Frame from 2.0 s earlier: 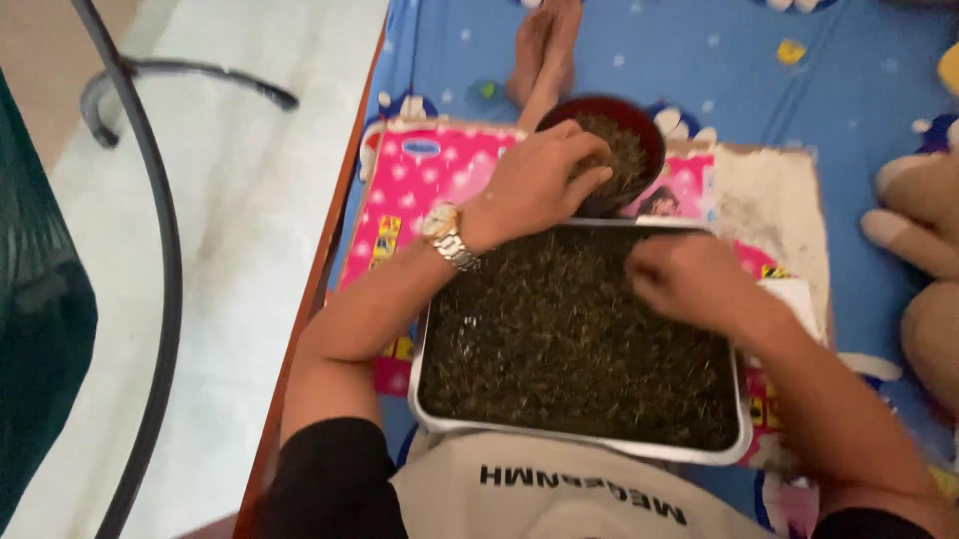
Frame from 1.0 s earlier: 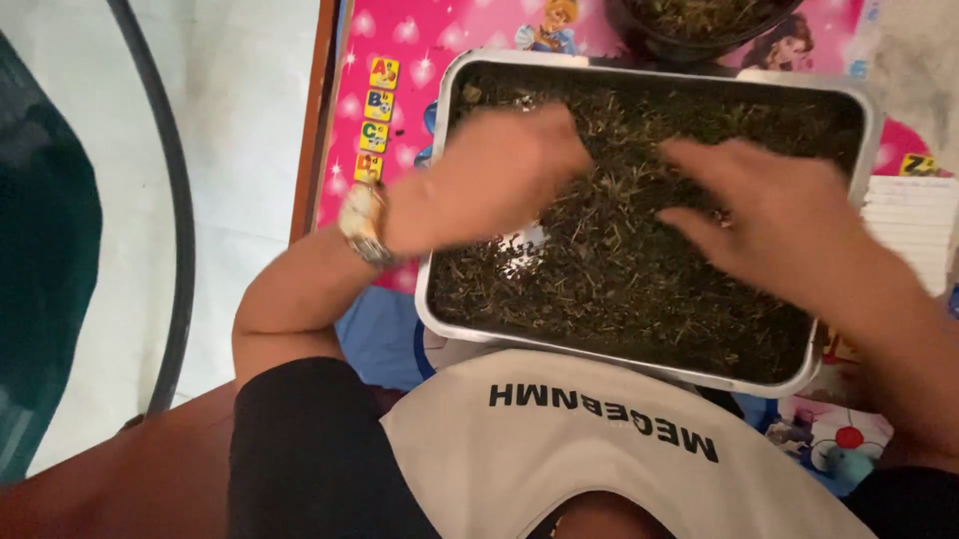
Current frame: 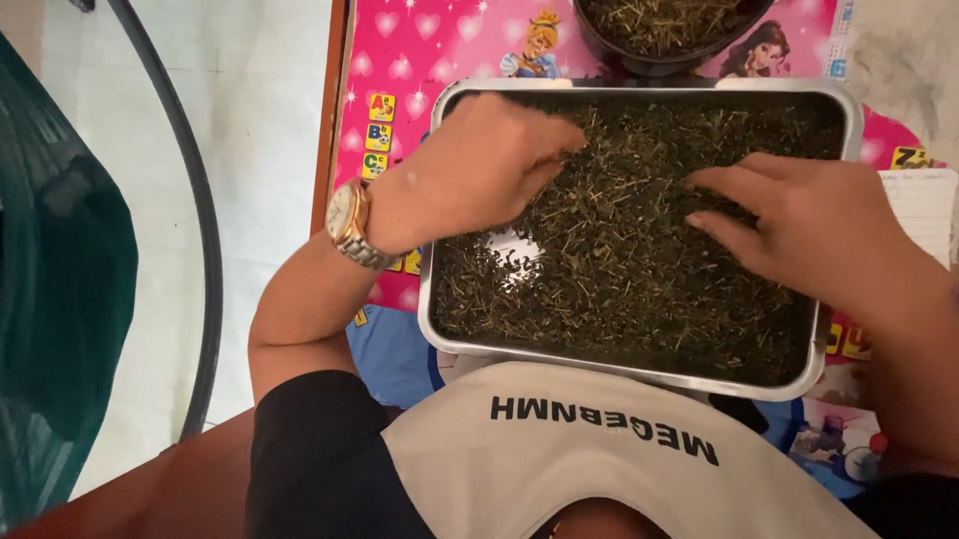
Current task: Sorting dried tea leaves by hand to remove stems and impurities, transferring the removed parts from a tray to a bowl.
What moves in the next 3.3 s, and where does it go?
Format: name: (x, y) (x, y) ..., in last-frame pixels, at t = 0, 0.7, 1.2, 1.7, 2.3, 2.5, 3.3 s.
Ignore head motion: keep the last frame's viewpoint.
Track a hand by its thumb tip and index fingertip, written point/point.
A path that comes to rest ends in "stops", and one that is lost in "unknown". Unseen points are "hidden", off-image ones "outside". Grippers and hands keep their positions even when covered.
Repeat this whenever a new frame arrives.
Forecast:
left hand: (556, 152)/(548, 165) (631, 188)/(614, 173) (617, 189)/(619, 186) outside (551, 270)/(552, 256) (531, 159)/(518, 200) (525, 198)/(529, 181)
right hand: (697, 218)/(693, 177) (679, 201)/(668, 189) (679, 208)/(688, 209) (662, 222)/(666, 211) (649, 297)/(650, 273) (664, 235)/(656, 209) (700, 211)/(686, 169)

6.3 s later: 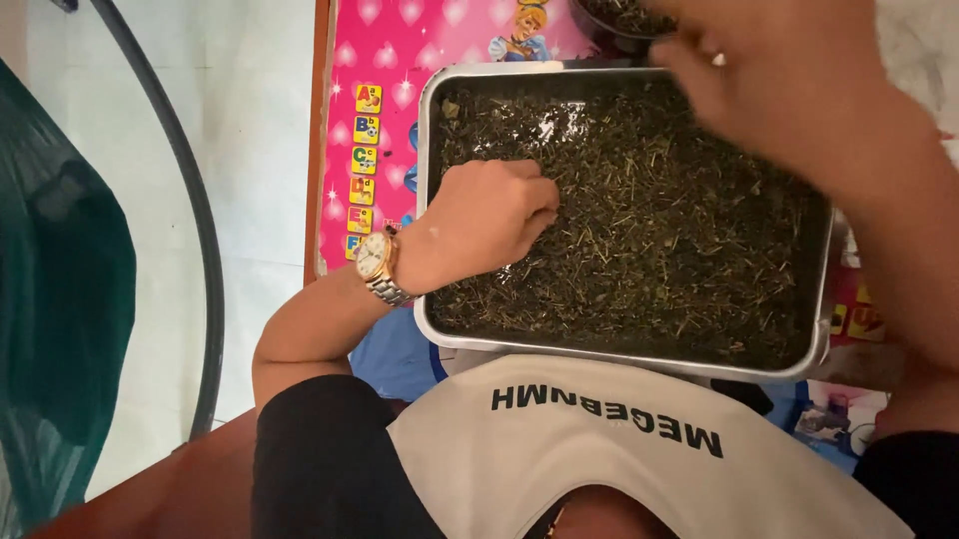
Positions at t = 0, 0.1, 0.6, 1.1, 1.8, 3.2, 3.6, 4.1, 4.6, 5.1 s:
left hand: (549, 212)/(537, 212) (542, 206)/(533, 205) outside (557, 218)/(563, 181) (538, 155)/(588, 136) (599, 176)/(595, 181) (577, 170)/(561, 162) (546, 165)/(558, 146) unknown
right hand: (671, 46)/(652, 4) (637, 128)/(619, 99) (630, 179)/(654, 165) (630, 71)/outside (707, 125)/(663, 114) (646, 182)/(650, 176) (657, 149)/(660, 152) (639, 131)/(655, 137) (699, 10)/outside (629, 141)/(640, 124)

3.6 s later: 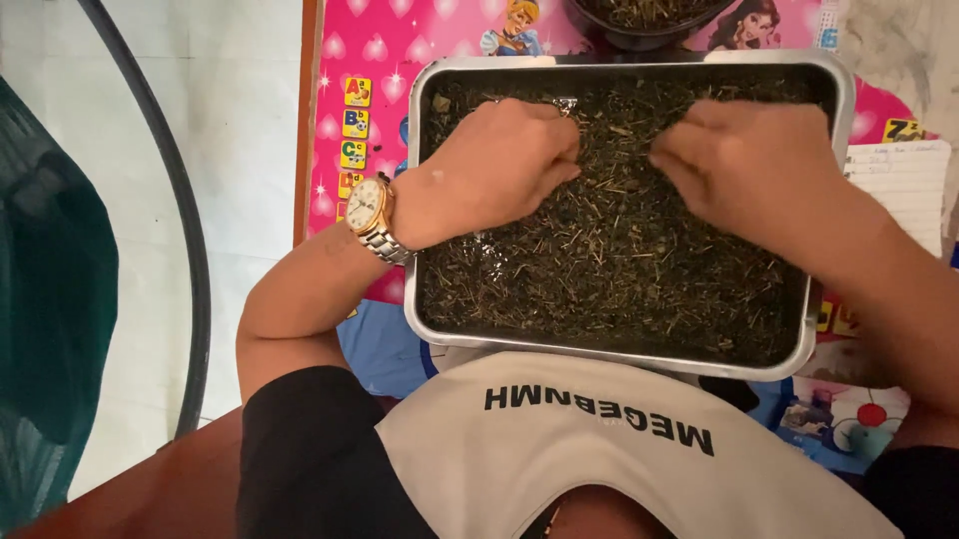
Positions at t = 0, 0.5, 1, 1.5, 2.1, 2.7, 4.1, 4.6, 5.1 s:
left hand: (574, 171)/(558, 162) (542, 165)/(555, 146) unknown
right hand: (655, 150)/(658, 152) (636, 131)/(652, 137) (700, 8)/outside (626, 141)/(637, 124) (648, 159)/(650, 151) (708, 32)/outside (677, 226)/(676, 229) (698, 5)/outside (665, 134)/(656, 118)

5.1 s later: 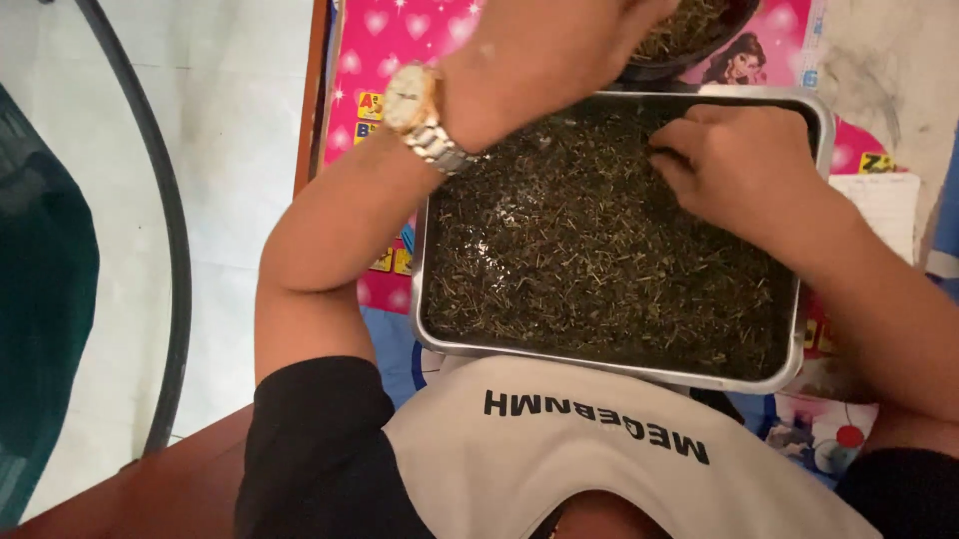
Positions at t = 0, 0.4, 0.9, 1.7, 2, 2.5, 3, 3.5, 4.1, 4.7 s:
right hand: (660, 158)/(652, 143) (651, 167)/(654, 161) (691, 27)/(697, 21) (654, 225)/(615, 167) (709, 168)/(686, 107) (718, 146)/(719, 143) (675, 147)/(683, 152) (690, 25)/(691, 3) (641, 200)/(632, 171) (667, 183)/(667, 151)

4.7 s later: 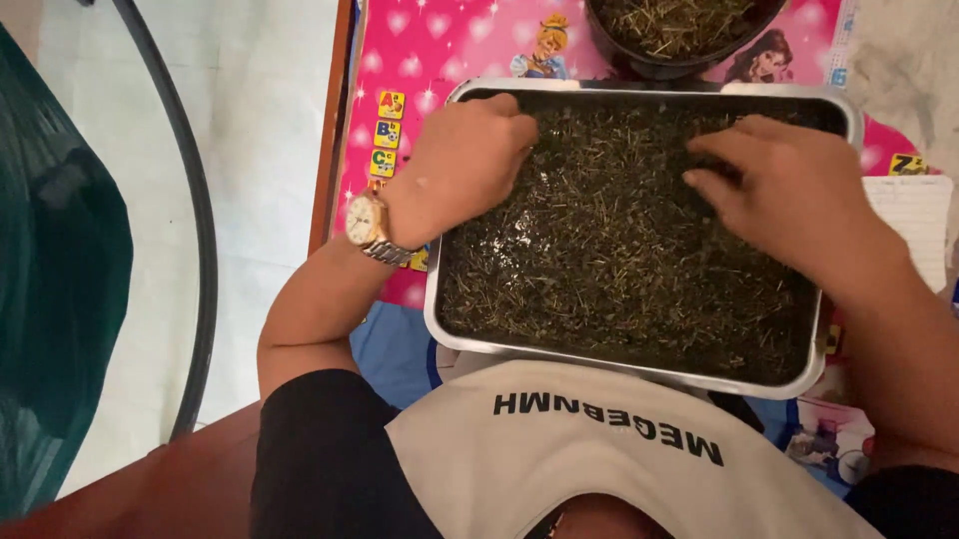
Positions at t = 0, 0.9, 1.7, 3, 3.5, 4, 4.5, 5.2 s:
metal tray of dried tea leaves: (640, 234) (640, 234) (644, 217) (572, 214) (634, 209) stops
small blue snips: hidden hidden hidden hidden hidden hidden (427, 239) (376, 165)
left hand: (528, 140)/(514, 150) (553, 277)/(581, 239) (458, 190)/(425, 132) (493, 191)/(486, 186) (424, 235)/(423, 217) (406, 252)/(400, 239) (428, 248)/(442, 224) (389, 177)/(367, 164)
right hand: (691, 174)/(692, 141) (663, 314)/(646, 244) (813, 247)/(830, 217) unknown

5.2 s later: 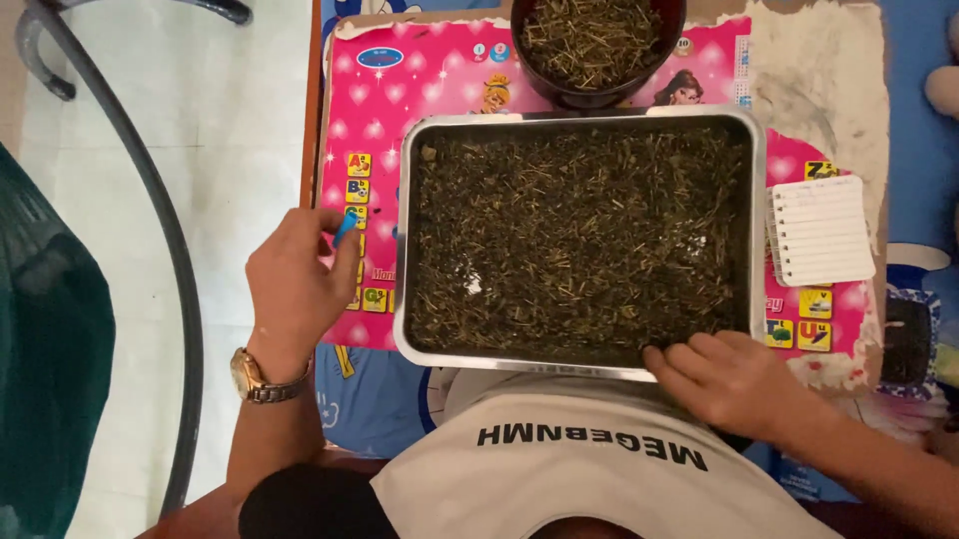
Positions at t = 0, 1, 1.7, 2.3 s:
small blue snips: (345, 228) (814, 168) (800, 167) (800, 167)
left hand: (359, 237)/(337, 227) (762, 184)/(775, 164) (539, 162)/(525, 168) (523, 158)/(517, 178)
right hand: (664, 364)/(652, 353) (659, 316)/(666, 294) (607, 170)/(625, 182) (642, 212)/(647, 195)

